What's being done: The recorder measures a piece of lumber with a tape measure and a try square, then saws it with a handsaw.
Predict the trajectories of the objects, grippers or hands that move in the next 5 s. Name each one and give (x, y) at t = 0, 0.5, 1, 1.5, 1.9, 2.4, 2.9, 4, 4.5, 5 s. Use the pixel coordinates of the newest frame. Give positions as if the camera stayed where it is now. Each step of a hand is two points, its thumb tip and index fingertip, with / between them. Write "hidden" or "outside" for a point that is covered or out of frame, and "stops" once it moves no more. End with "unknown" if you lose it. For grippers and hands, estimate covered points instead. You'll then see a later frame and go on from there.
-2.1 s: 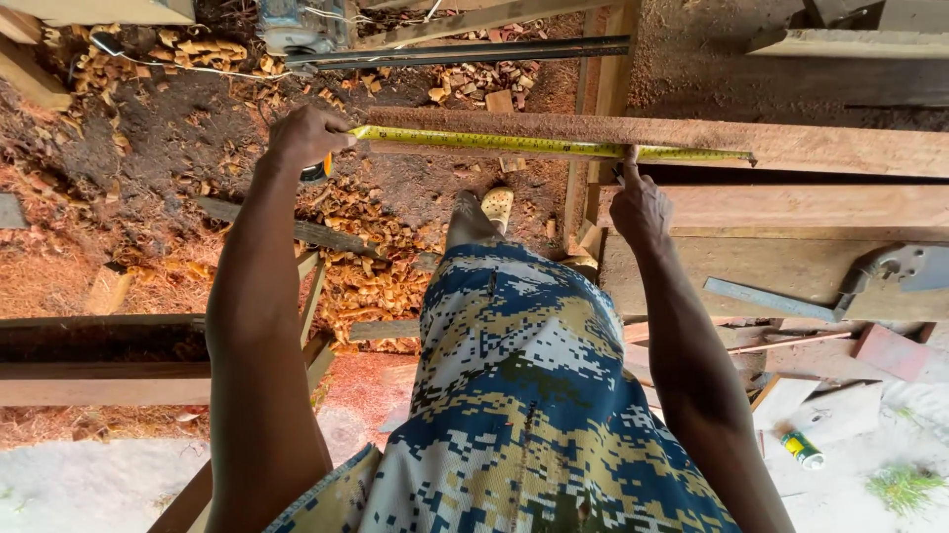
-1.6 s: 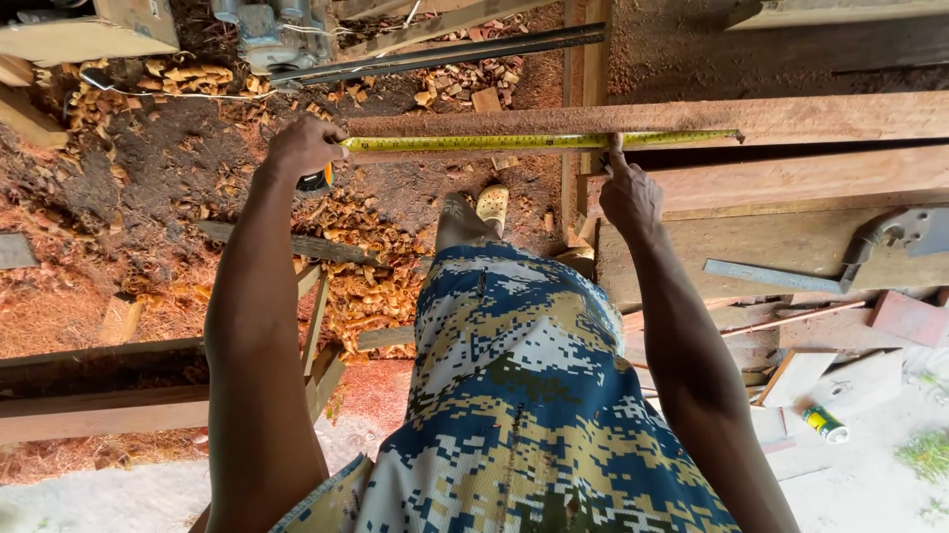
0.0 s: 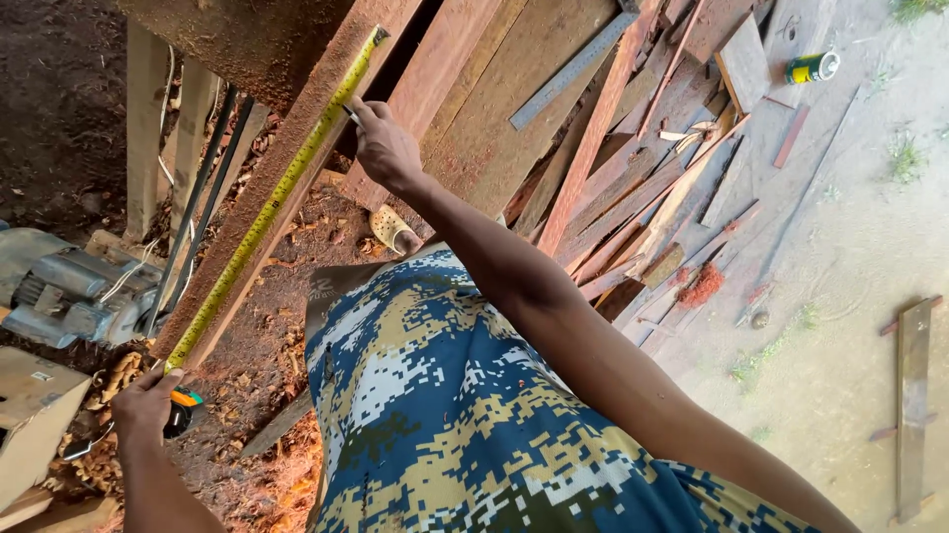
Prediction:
orange and black tape measure: (179, 412) (191, 409) (188, 410) (189, 409) (186, 408) (186, 405) (305, 392) (558, 48) (552, 8) (552, 8)
reddish lumber piece: (449, 41) (449, 41) (449, 41) (449, 41) (449, 41) (449, 41) (449, 41) (449, 41) outside outside
black and white pen: (351, 114) (337, 116) (327, 118) (382, 142) (389, 132) hidden hidden hidden hidden hidden
left hand: (179, 371)/(170, 370) (184, 371)/(172, 366) (183, 371)/(171, 370) (199, 362)/(190, 360) (200, 362)/(194, 361) (199, 364)/(194, 357) (303, 353)/(316, 353) (528, 109)/(494, 108) (392, 182)/(387, 196) (488, 60)/(444, 54)
right hand: (364, 120)/(351, 93) (357, 118)/(346, 81) (351, 110)/(342, 80) (379, 145)/(322, 117) (384, 141)/(333, 108) (382, 135)/(324, 112) (456, 226)/(442, 210) (564, 55)/(559, 72) (620, 14)/outside (625, 8)/outside

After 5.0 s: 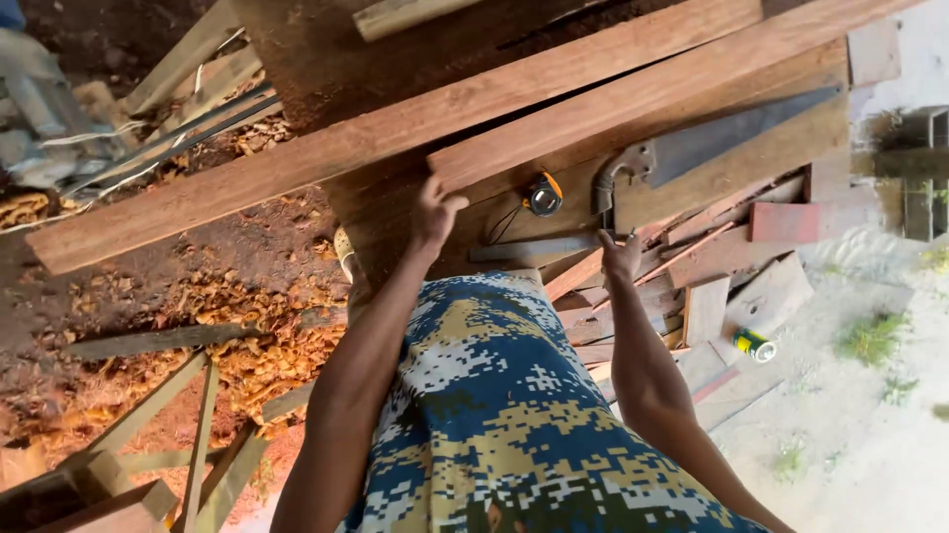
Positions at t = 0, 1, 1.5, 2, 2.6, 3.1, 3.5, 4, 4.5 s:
long reddish lumber with dark stain: (423, 118) (364, 150) (355, 150) (393, 146) stops
reddish lumber piece: (697, 71) (462, 117) stops
metal try square: (552, 246) (458, 270) (297, 194) (303, 123) (327, 113) (332, 115) (331, 113) (336, 117) (343, 128)
black and white pen: hidden hidden (351, 300) (374, 209) (380, 185) (379, 185) (387, 184) (363, 139) (368, 163)
left hand: (464, 199)/(440, 170) (292, 207)/(277, 154) (297, 222)/(315, 211) (325, 173)/(311, 154) (337, 210)/(350, 157) (339, 208)/(352, 157) (339, 208)/(351, 153) (344, 212)/(351, 152) (345, 216)/(353, 152)
right hand: (599, 228)/(626, 231) (509, 325)/(505, 329) (344, 258)/(329, 268) (348, 207)/(352, 210) (359, 177)/(359, 182) (364, 176)/(360, 177) (374, 177)/(370, 184) (373, 129)/(371, 128) (357, 162)/(362, 158)

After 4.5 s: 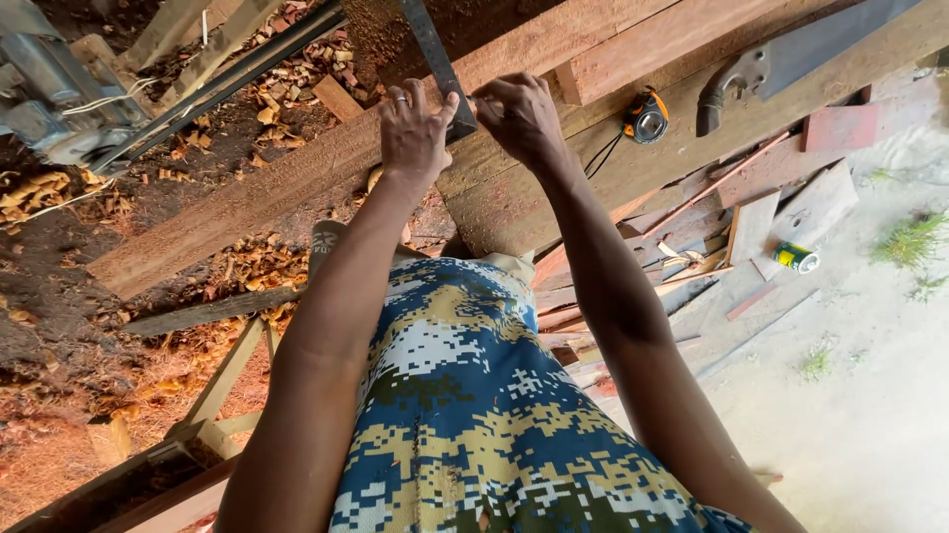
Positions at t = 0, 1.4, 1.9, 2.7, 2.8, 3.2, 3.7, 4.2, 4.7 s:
long reddish lumber with dark stain: (474, 77) (453, 80) (466, 59) (460, 52) stops
metal try square: (439, 62) (485, 110) (416, 37) (410, 17) outside outside outside outside (402, 24)
black and white pen: (486, 101) hidden (477, 169) (482, 141) (483, 138) (486, 124) stops
left hand: (445, 164)/(452, 89) (307, 186)/(305, 126) (326, 112)/(293, 88) (421, 114)/(415, 58) (420, 109)/(404, 51) (439, 150)/(428, 71) (430, 152)/(429, 69) (419, 141)/(426, 77) (416, 125)/(420, 82)
right hand: (476, 100)/(478, 96) (518, 196)/(514, 190) (462, 110)/(465, 114) (446, 118)/(454, 125) (451, 117)/(461, 121) (466, 100)/(466, 100) (457, 94)/(460, 99) (469, 106)/(465, 109) (456, 108)/(456, 115)

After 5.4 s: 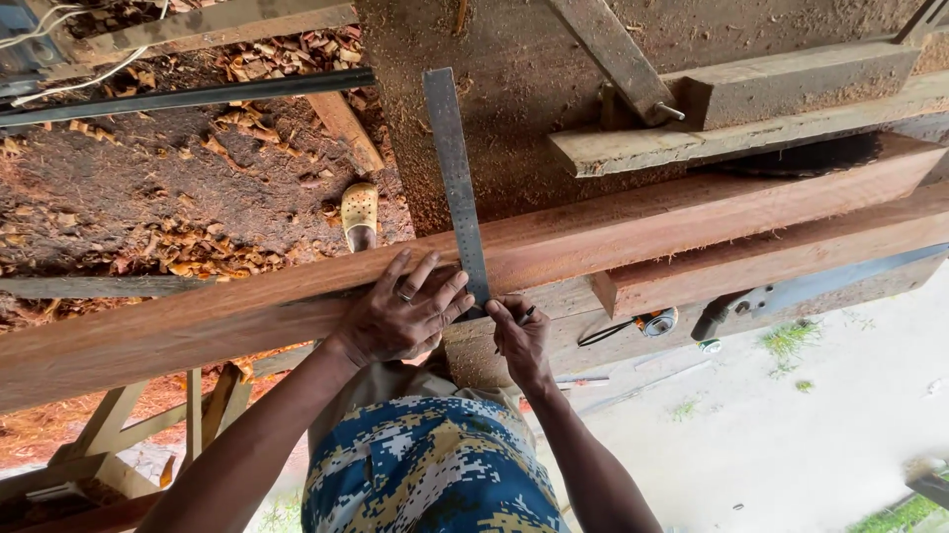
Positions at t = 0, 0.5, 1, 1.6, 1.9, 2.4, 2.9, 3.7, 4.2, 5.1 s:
long reddish lumber with dark stain: (504, 255) (504, 255) (504, 255) (504, 255) (504, 255) (504, 255) (501, 209) (470, 221) (484, 236) (495, 295)
metal try square: (460, 200) (459, 198) (463, 209) (466, 247) (469, 262) (650, 425) (657, 395) (663, 360) stops
black and white pen: (522, 318) (521, 319) (539, 314) (524, 287) hidden hidden hidden hidden (597, 326) (601, 334)
left hand: (443, 321)/(471, 296) (445, 329)/(472, 296) (445, 329)/(472, 301) (436, 335)/(470, 305) (445, 330)/(463, 314) (527, 443)/(557, 448) (289, 379)/(228, 326) (267, 385)/(176, 324) (297, 373)/(272, 282) (344, 433)/(283, 397)
right hand: (494, 305)/(492, 304) (493, 304)/(490, 303) (512, 306)/(512, 300) (510, 320)/(514, 303) (529, 382)/(528, 379) (560, 446)/(557, 431) (602, 390)/(593, 389) (576, 359)/(587, 354) (564, 364)/(590, 346) (507, 341)/(573, 312)

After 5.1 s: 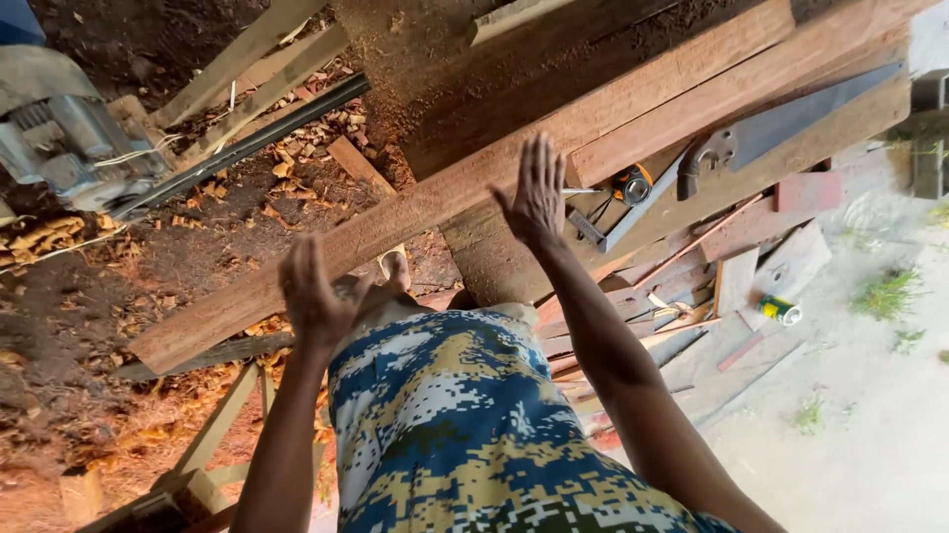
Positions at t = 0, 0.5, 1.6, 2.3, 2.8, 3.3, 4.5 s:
long reddish lumber with dark stain: (482, 178) (512, 155) (497, 163) (434, 176) (459, 162) (467, 162) (464, 173)
handsaw: (778, 127) (778, 127) (873, 169) (541, 271) (529, 284) (539, 304) (532, 369)
left hand: (369, 278)/(314, 233) (447, 217)/(397, 155) (460, 210)/(455, 148) (381, 233)/(364, 169) (366, 231)/(349, 167) stops
right hand: (490, 185)/(532, 137) (524, 241)/(535, 216) (817, 234)/(854, 230) (574, 411)/(577, 395) (565, 427)/(570, 384) (573, 407)/(578, 370) (551, 477)/(560, 439)

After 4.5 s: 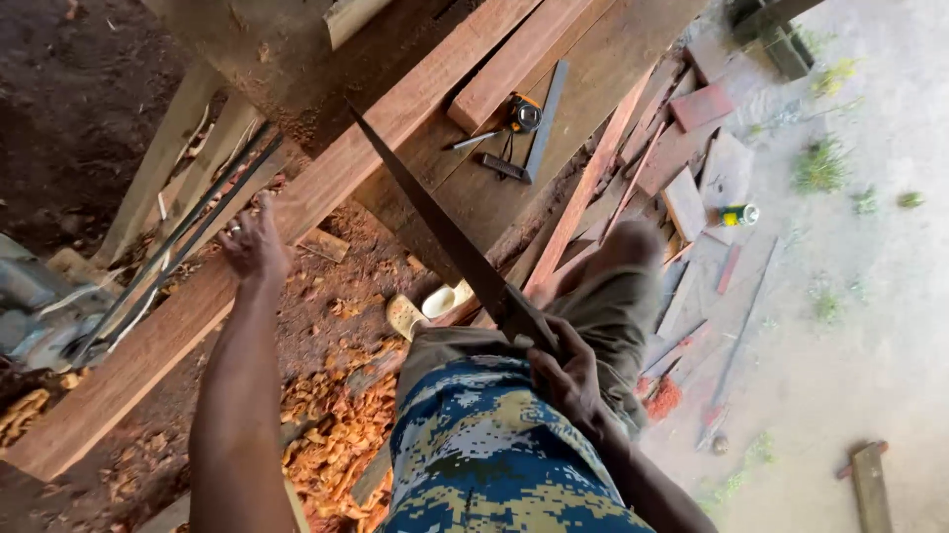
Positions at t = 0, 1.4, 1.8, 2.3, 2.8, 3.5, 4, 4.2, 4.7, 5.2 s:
long reddish lumber with dark stain: (356, 152) (326, 176) stops
handsaw: (452, 240) (349, 181) (348, 182) (338, 185) (289, 140) (329, 166) (305, 157) (347, 192) (297, 143) (328, 163)
left hand: (293, 256)/(257, 194) (310, 187)/(291, 196) (296, 170)/(310, 189) (309, 180)/(292, 215) (305, 177)/(287, 217) (267, 306)/(200, 275) (270, 306)/(206, 281) stops
right hand: (534, 357)/(529, 322) (466, 269)/(461, 249) (464, 263)/(456, 242) (505, 310)/(495, 277) (376, 217)/(376, 195) (505, 310)/(493, 273) (364, 206)/(364, 188) (499, 301)/(489, 274) (347, 190)/(348, 185) (420, 249)/(419, 227)

